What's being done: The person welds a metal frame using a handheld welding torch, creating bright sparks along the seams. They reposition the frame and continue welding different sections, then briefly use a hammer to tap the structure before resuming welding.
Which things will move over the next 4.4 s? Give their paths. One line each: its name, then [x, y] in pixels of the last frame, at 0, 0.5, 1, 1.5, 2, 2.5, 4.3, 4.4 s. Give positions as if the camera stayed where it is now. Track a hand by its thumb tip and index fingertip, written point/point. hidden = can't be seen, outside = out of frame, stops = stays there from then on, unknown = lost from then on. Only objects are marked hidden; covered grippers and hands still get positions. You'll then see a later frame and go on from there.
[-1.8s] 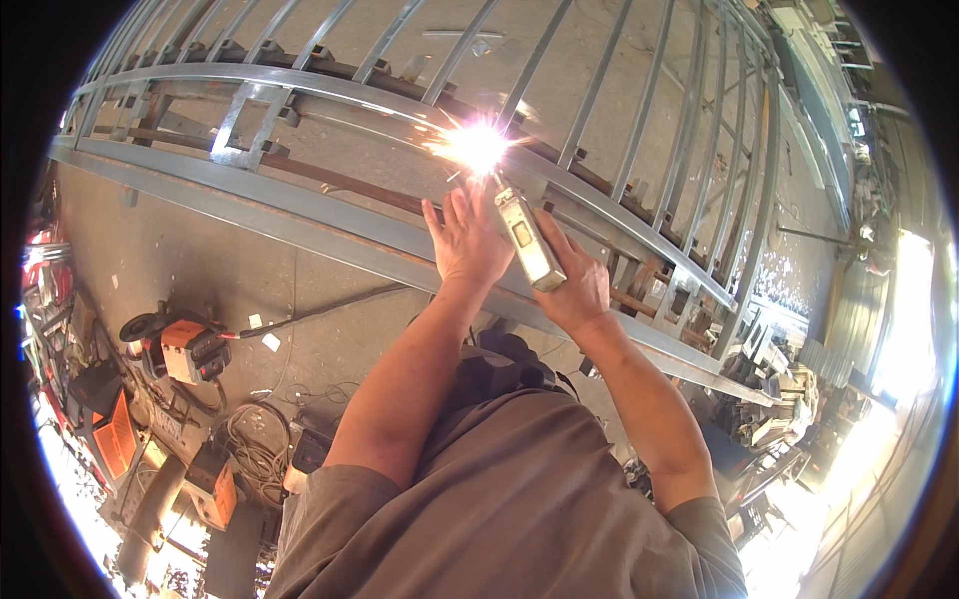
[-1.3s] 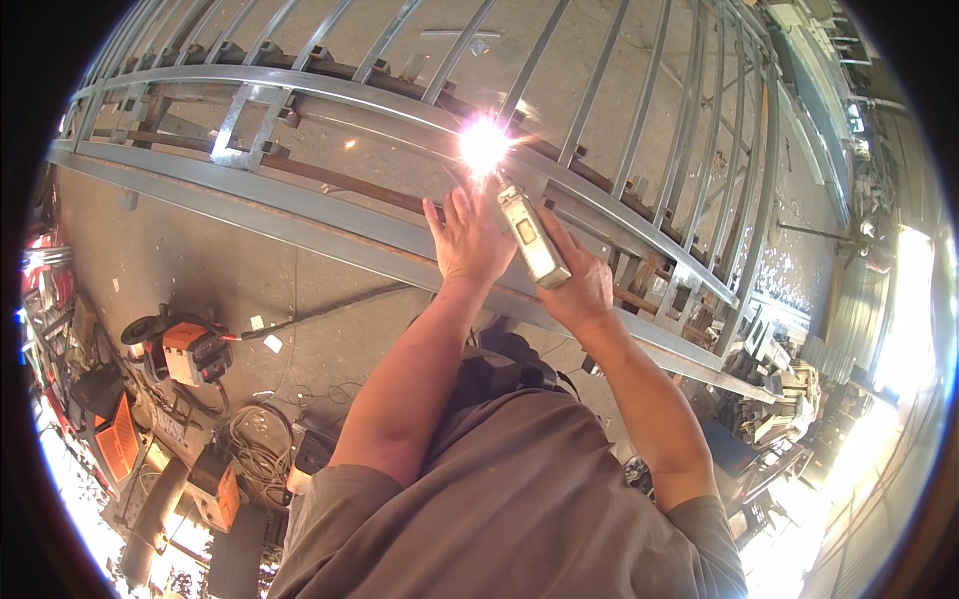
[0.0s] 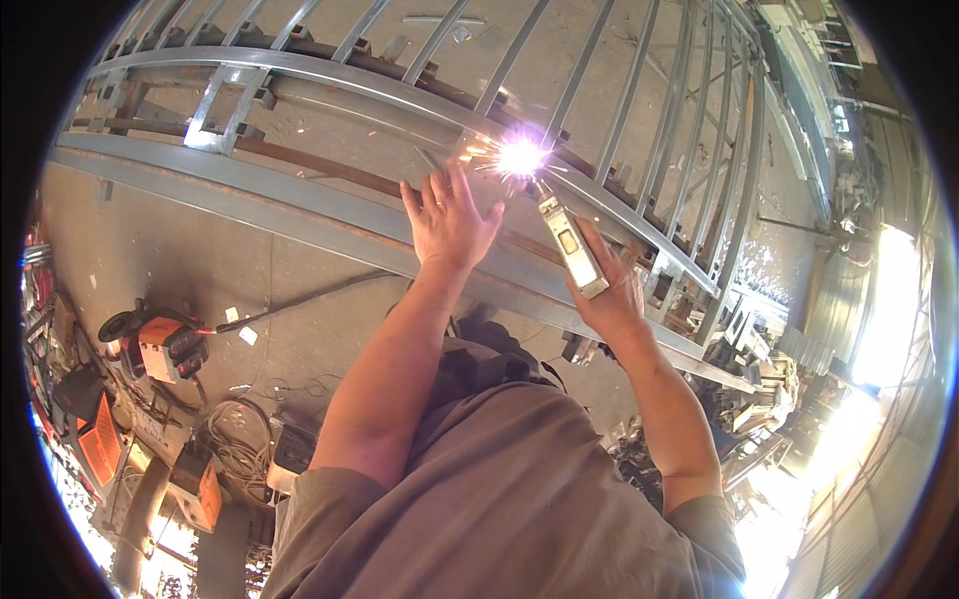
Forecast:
silver laser welding gun with red handle: [571, 247] [579, 247] [660, 265] [571, 201] [540, 204] [543, 206] [592, 233] [592, 233]
black welding cable with red tape bands: [330, 291] [330, 291] [645, 370] [644, 343] [638, 317] [639, 321] [670, 333] [670, 334]
left hand: [494, 207]/[449, 160] [494, 206]/[447, 159] [432, 196]/[373, 168] [330, 220]/[321, 254] [328, 221]/[319, 263] [328, 220]/[323, 260] [324, 217]/[317, 263] [324, 217]/[316, 263]
right hand: [574, 276]/[580, 216] [579, 277]/[587, 217] [652, 307]/[651, 260] [586, 240]/[567, 228] [555, 244]/[543, 237] [555, 246]/[543, 242] [605, 272]/[582, 257] [606, 273]/[582, 257]

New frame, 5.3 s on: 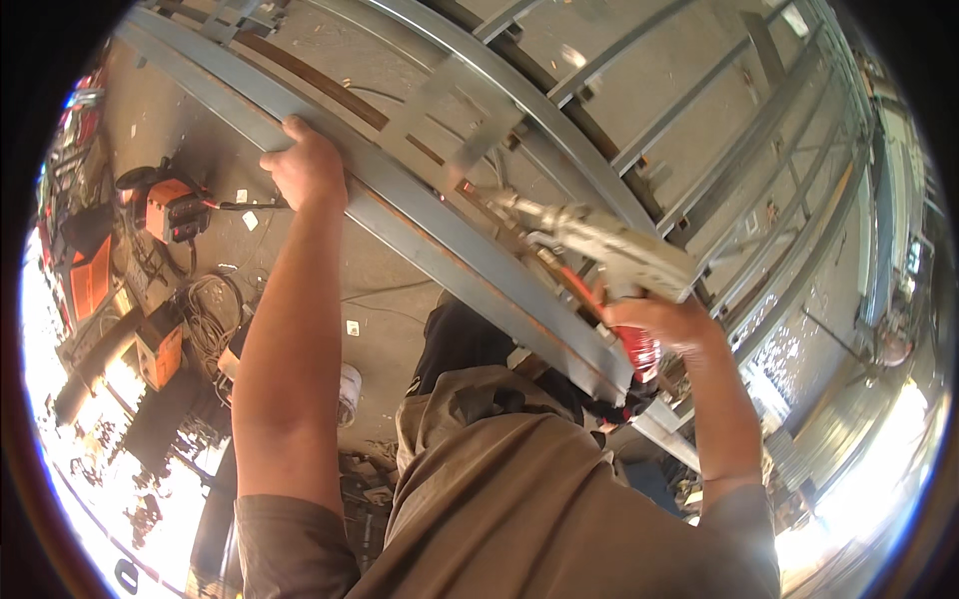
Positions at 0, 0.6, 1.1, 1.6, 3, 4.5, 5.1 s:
silver laser welding gun with red handle: [622, 259] [697, 568] hidden hidden [877, 455] [743, 269] [745, 274]
black welding cable with red tape bands: [607, 410] [577, 467] [504, 446] [600, 496] [708, 492] [749, 396] [749, 397]
left hand: [290, 115]/[277, 159] [322, 190]/[322, 183] [491, 411]/[493, 392] [558, 435]/[553, 424] [620, 432]/[617, 419] [684, 173]/[665, 162] [681, 172]/[663, 160]
right hand: [608, 316]/[599, 285] [694, 575]/[719, 551] [707, 591]/[728, 576] [756, 563]/[774, 548] [892, 467]/[896, 434] [741, 294]/[722, 272] [738, 299]/[727, 284]

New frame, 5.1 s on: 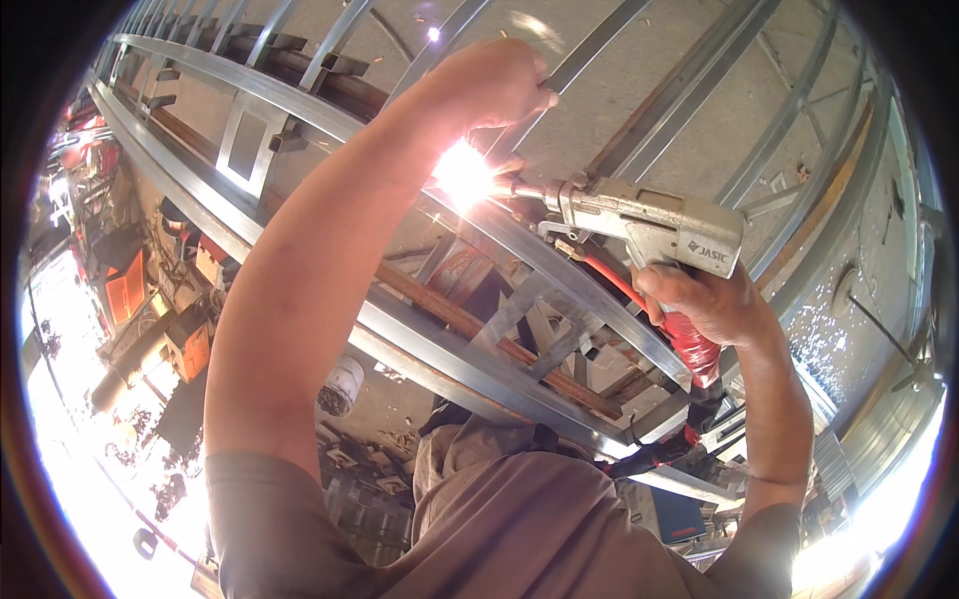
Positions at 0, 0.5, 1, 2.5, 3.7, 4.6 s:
silver laser welding gun with red handle: [659, 234] [658, 235] [660, 238] [708, 302] [711, 309] [778, 366]
black welding cable with red tape bands: [656, 454] [656, 453] [654, 455] [677, 470] [680, 469] [667, 498]
left hand: [550, 101]/[528, 95] [548, 102]/[531, 92] [550, 102]/[532, 89] [614, 181]/[597, 151] [611, 180]/[595, 150] [610, 175]/[598, 148]
right hand: [640, 280]/[629, 255] [640, 277]/[625, 243] [646, 289]/[631, 250] [701, 348]/[697, 325] [703, 348]/[697, 333] [758, 420]/[759, 392]

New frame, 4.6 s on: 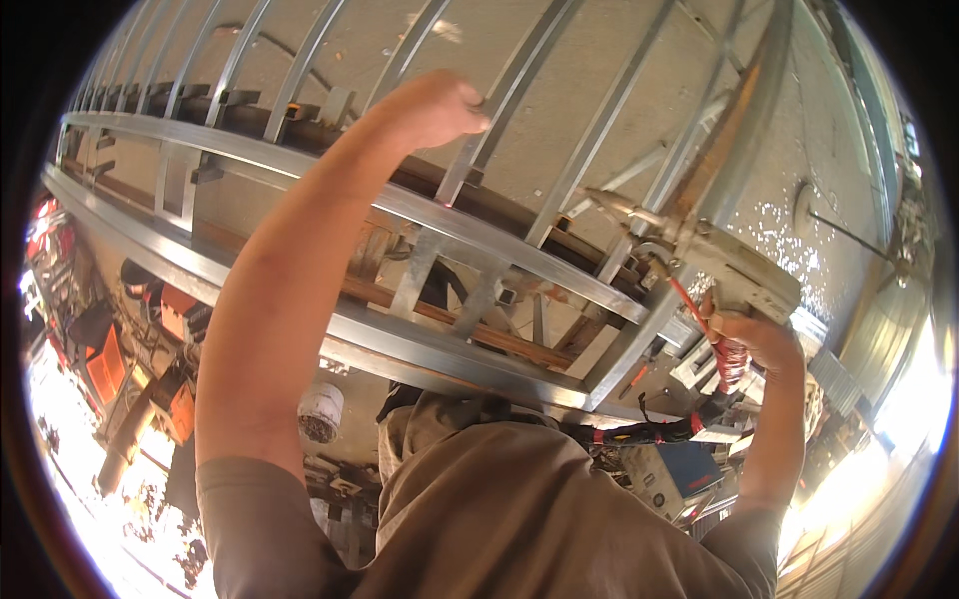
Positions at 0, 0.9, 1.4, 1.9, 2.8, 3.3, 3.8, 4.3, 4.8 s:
silver laser welding gun with red handle: [719, 265] [692, 278] [664, 248] [663, 246] [671, 253] [680, 252] [665, 252] [670, 255] [709, 271]
black welding cable with red tape bands: [637, 434] [661, 443] [655, 432] [653, 430] stops
left hand: [485, 125]/[474, 107] [555, 174]/[531, 145] [555, 174]/[533, 149] [552, 174]/[529, 146] [555, 175]/[532, 148] [461, 259]/[448, 249] [445, 368]/[443, 341] stops
right hand: [713, 326]/[708, 299] [700, 331]/[686, 275] [674, 298]/[655, 259] [671, 296]/[652, 256] [679, 303]/[659, 261] [688, 306]/[671, 271] [673, 303]/[659, 272] [675, 304]/[660, 277] [710, 323]/[699, 290]

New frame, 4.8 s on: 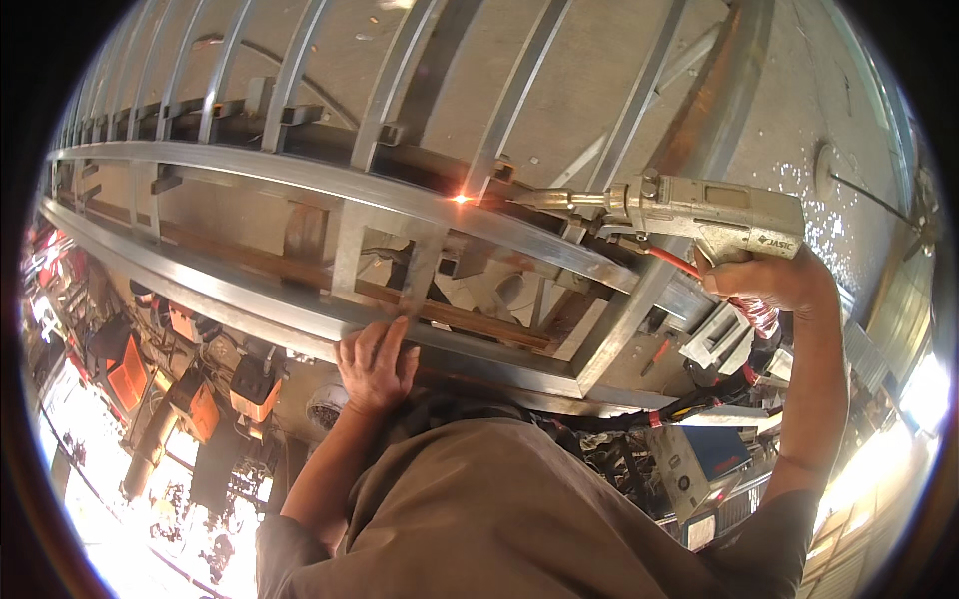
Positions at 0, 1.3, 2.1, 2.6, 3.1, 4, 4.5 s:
silver laser welding gun with red handle: [709, 220] [705, 252] [710, 258] [712, 260] [739, 279] [682, 406] [440, 372]
black welding cable with red tape bands: [638, 419] [663, 423] [662, 423] [663, 423] [660, 427] [576, 514] [455, 492]
left hand: [411, 347]/[401, 318] [588, 177]/[557, 131] [590, 181]/[564, 129] [590, 182]/[564, 132] [597, 155]/[558, 106] [418, 260]/[333, 213] [433, 261]/[354, 212]
right hand: [714, 288]/[699, 246] [711, 309]/[695, 268] [712, 313]/[700, 274] [713, 317]/[701, 282] [729, 328]/[723, 289] [662, 456]/[679, 395] [480, 414]/[443, 341]

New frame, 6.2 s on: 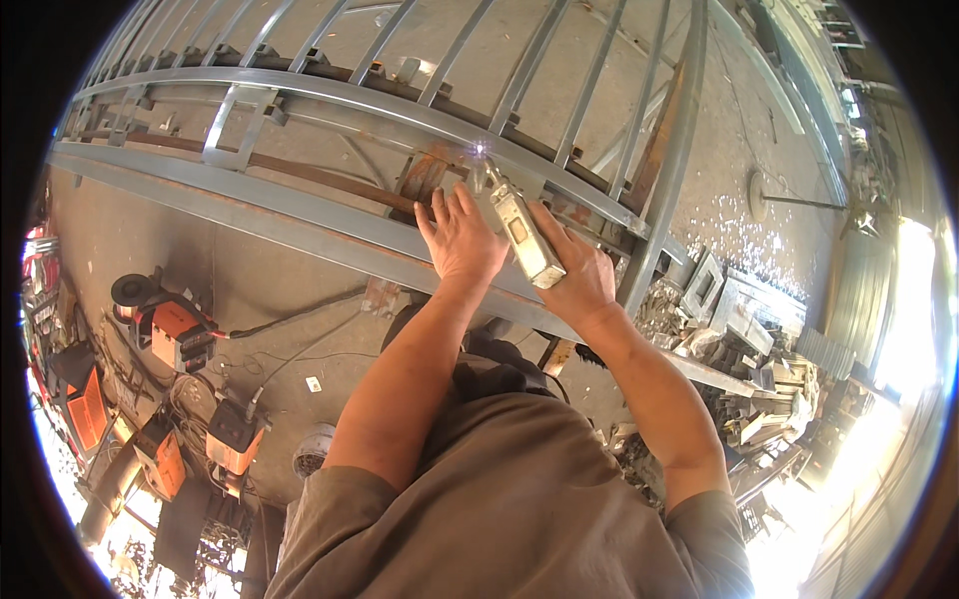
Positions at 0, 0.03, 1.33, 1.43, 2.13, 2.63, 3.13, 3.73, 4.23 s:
silver laser welding gun with red handle: [524, 235] [523, 236] [574, 264] [577, 264] [574, 264] [578, 266] [598, 277] [574, 230] [556, 227]
black welding cable with red tape bands: [587, 355] [587, 356] [595, 361] [598, 362] [595, 356] [596, 356] [611, 364] [638, 358] [637, 350]
left hand: [484, 224]/[454, 183] [483, 224]/[454, 184] [514, 224]/[456, 182] [515, 225]/[456, 181] [514, 224]/[456, 180] [512, 223]/[457, 180] [512, 224]/[453, 181] [329, 233]/[322, 253] [327, 235]/[324, 260]
right hand: [527, 259]/[534, 202] [527, 259]/[534, 203] [572, 294]/[586, 233] [574, 293]/[588, 235] [571, 291]/[586, 233] [574, 291]/[591, 233] [596, 305]/[606, 245] [585, 274]/[567, 256] [567, 265]/[554, 253]

